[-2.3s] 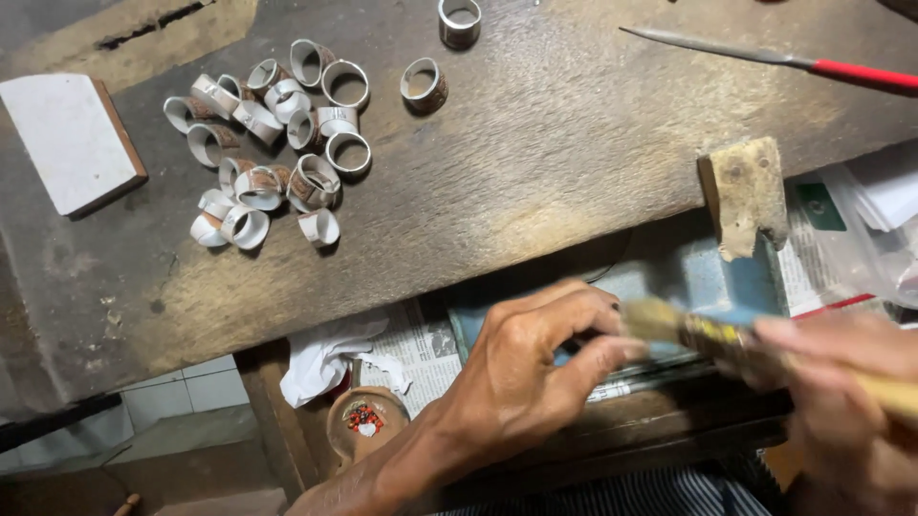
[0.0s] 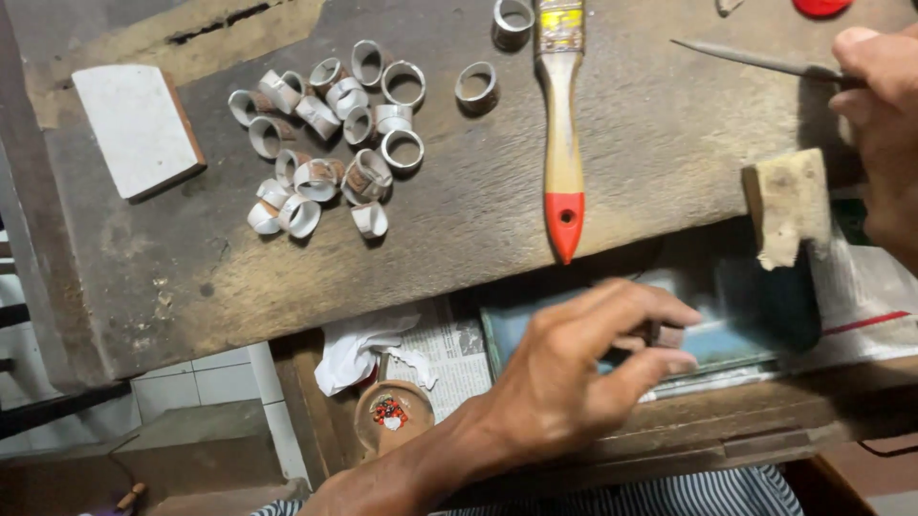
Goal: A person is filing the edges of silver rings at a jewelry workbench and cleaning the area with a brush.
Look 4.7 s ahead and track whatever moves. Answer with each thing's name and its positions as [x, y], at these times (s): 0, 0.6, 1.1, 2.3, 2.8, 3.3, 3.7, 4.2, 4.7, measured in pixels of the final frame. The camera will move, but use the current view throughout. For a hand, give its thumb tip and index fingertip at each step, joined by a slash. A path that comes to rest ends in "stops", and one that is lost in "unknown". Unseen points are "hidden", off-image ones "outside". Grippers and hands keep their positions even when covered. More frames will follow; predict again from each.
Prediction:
metal file with red handle: hidden [836, 87] [827, 113] [825, 137] [836, 134] [875, 129] [886, 134] outside outside
patterned silver ring: [666, 335] [663, 306] [662, 308] [627, 276] [669, 304] [660, 305] [656, 305] [652, 312] [648, 307]
left hand: [686, 362]/[694, 325] [681, 322]/[678, 298] [681, 316]/[679, 298] [646, 297]/[629, 248] [683, 324]/[683, 283] [671, 320]/[675, 282] [666, 320]/[672, 283] [671, 328]/[660, 299] [663, 322]/[663, 290]

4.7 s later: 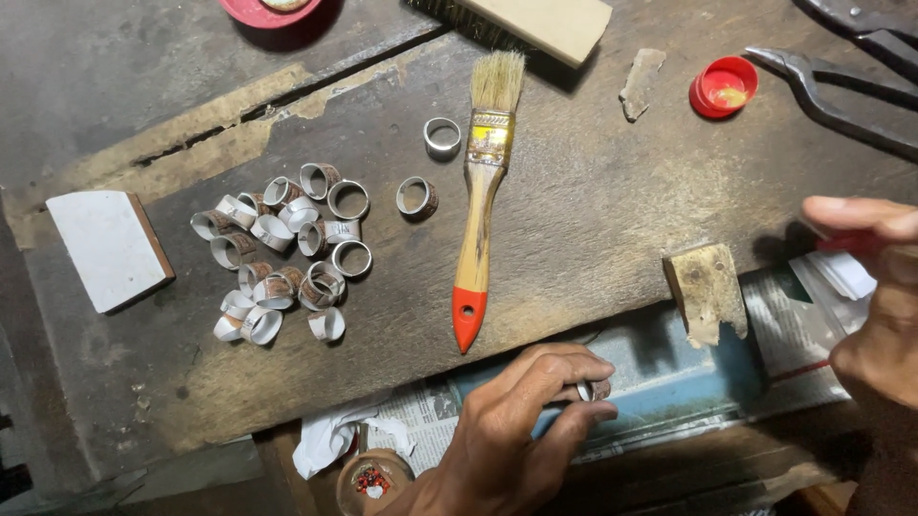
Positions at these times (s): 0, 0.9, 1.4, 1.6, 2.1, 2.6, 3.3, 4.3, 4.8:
metal file with red handle: [849, 241] [854, 254] [914, 319] [837, 264] [845, 262] [842, 275] [831, 280] stops
left hand: [607, 404]/[604, 373] [610, 408]/[607, 378] [610, 411]/[608, 380] [610, 410]/[610, 379] [611, 412]/[612, 381] [614, 411]/[613, 383] [615, 410]/[615, 383] stops
right hand: [837, 325]/[878, 221] [865, 261]/[860, 204] [830, 335]/[867, 218] [823, 263]/[785, 215] [809, 240]/[789, 200] [794, 247]/[769, 202] [780, 239]/[764, 194] [778, 250]/[762, 208] [775, 250]/[761, 207]

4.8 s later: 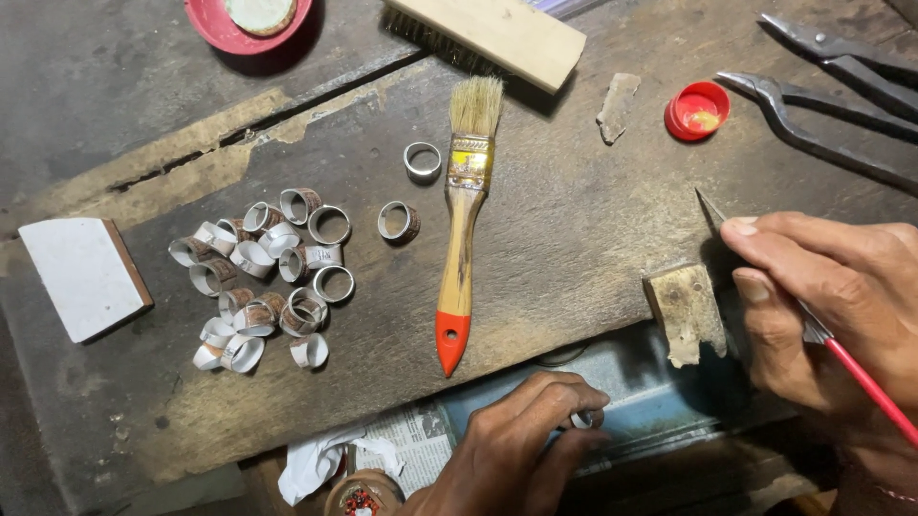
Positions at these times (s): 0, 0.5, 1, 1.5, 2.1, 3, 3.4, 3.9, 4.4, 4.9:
metal file with red handle: [798, 304] [795, 302] [797, 302] [803, 302] [825, 299] [839, 297] [832, 298] [786, 343] [791, 377] [790, 391]
left hand: [603, 431]/[605, 405] [601, 428]/[602, 400] [600, 427]/[602, 399] [599, 425]/[603, 398] [602, 429]/[607, 401] [603, 429]/[606, 402] [598, 419]/[597, 393] [597, 423]/[601, 400] [604, 420]/[599, 384] [605, 423]/[602, 381]
right hand: [749, 270]/[735, 228] [746, 268]/[730, 225] [749, 267]/[737, 223] [749, 266]/[741, 222] [765, 247]/[751, 217] [784, 245]/[778, 209] [767, 239]/[763, 216] [734, 301]/[726, 264] [745, 342]/[732, 305] [741, 359]/[733, 316]

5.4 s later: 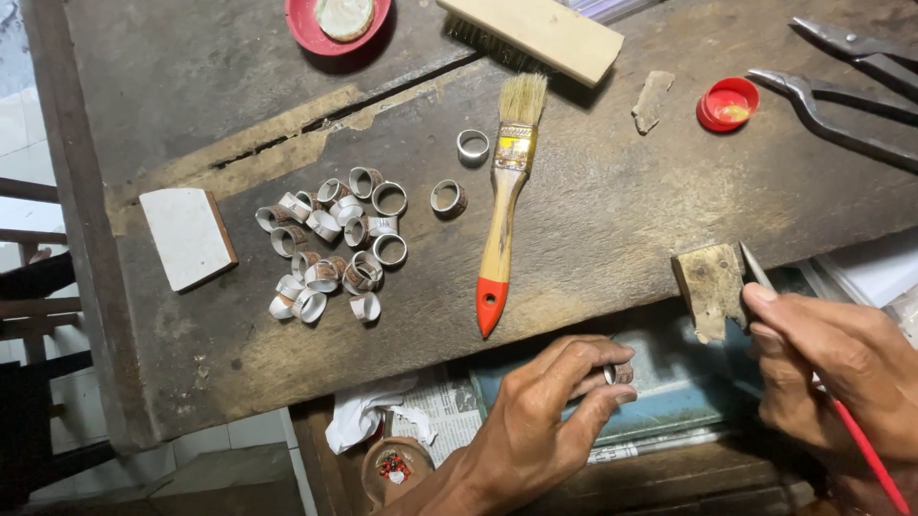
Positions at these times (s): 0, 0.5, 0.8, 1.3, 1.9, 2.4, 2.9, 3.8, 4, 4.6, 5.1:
wooden paintbrush with red tip: [505, 204] [505, 204] [505, 204] [505, 204] [505, 204] [505, 204] [505, 204] [505, 204] [505, 204] [500, 187] [493, 184]
metal file with red handle: [813, 370] [813, 358] [758, 334] [831, 355] [808, 308] [777, 308] [785, 328] [752, 294] [746, 287] [703, 341] [649, 314]
patterned silver ring: [618, 373] [612, 367] [613, 369] [612, 367] [624, 378] [623, 376] [622, 371] [631, 403] [625, 411] [577, 348] [540, 299]
left hand: [628, 395]/[629, 355] [616, 384]/[617, 348] [618, 390]/[617, 351] [616, 391]/[609, 343] [611, 396]/[629, 360] [598, 380]/[636, 358] [598, 376]/[638, 350] [647, 452]/[656, 382] [645, 427]/[653, 383] [560, 323]/[562, 307] [582, 346]/[534, 279]
right hand: [765, 337]/[760, 293] [762, 307]/[777, 312] [720, 341]/[752, 278] [790, 408]/[816, 275] [808, 322]/[852, 244] [760, 300]/[760, 254] [754, 285]/[749, 246] [752, 305]/[752, 250] [770, 315]/[752, 253] [723, 391]/[701, 328] [665, 360]/[644, 331]

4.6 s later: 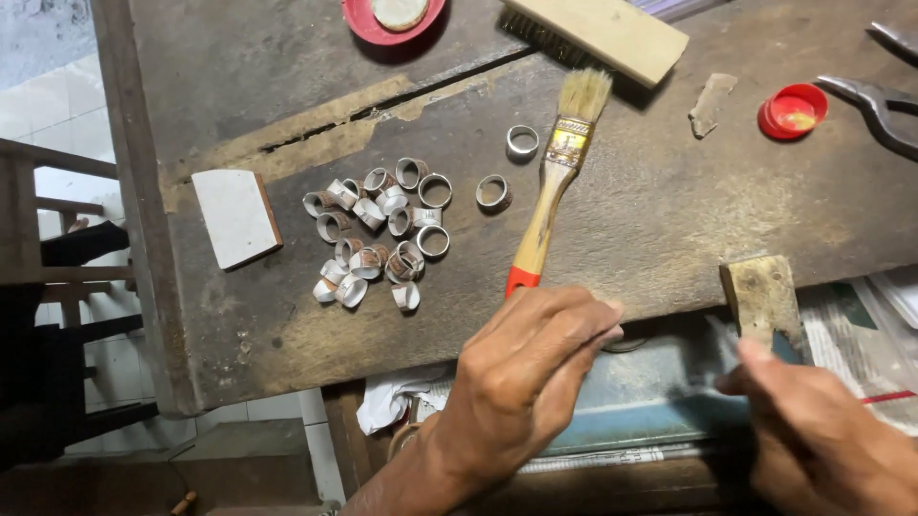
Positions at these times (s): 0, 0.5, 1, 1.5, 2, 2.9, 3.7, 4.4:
metal file with red handle: [740, 355] [692, 327] [679, 325] [668, 321] [773, 400] [803, 397] [768, 372] [785, 355]
patterned silver ring: [622, 358] [587, 306] [585, 311] [593, 312] [665, 386] [747, 379] [738, 363] [736, 355]
left hand: [607, 332]/[611, 316] [627, 356]/[583, 286] [608, 333]/[593, 275] [603, 331]/[605, 281] [671, 404]/[673, 356] [743, 410]/[740, 368] [733, 374]/[728, 352] [729, 366]/[733, 347]
right hand: [757, 408]/[740, 343] [706, 374]/[686, 343] [721, 354]/[689, 321] [702, 357]/[679, 322] [753, 410]/[757, 366] [774, 404]/[781, 367] [765, 375]/[773, 361] [796, 384]/[806, 355]

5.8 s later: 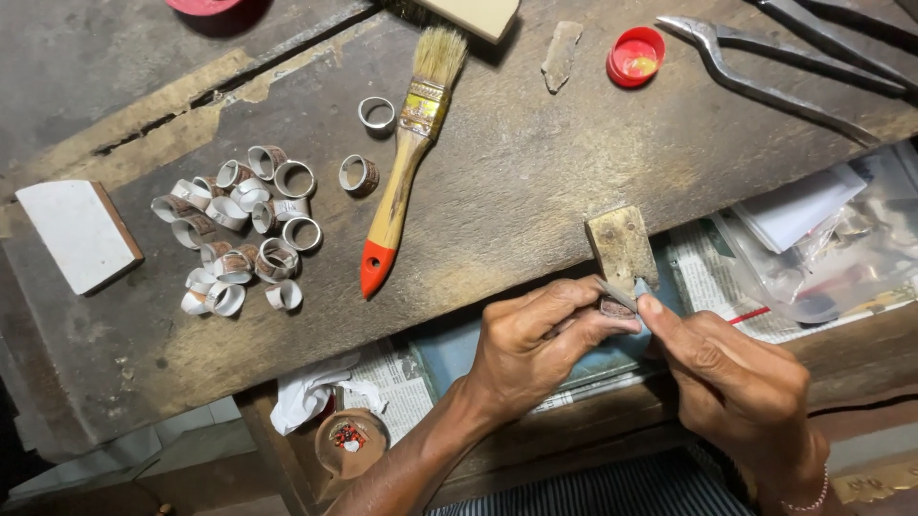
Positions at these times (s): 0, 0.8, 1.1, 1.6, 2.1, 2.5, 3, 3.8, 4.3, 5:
metal file with red handle: [643, 311] [664, 331] [660, 332] [655, 315] [661, 324] [654, 315] [680, 291] [677, 333] [656, 317] [647, 310]
right hand: [675, 327]/[647, 307] [708, 358]/[668, 332] [710, 359]/[665, 332] [735, 351]/[653, 320] [703, 366]/[660, 323] [737, 364]/[658, 317] [709, 325]/[686, 289] [748, 402]/[683, 328] [747, 364]/[661, 321] [714, 338]/[654, 306]

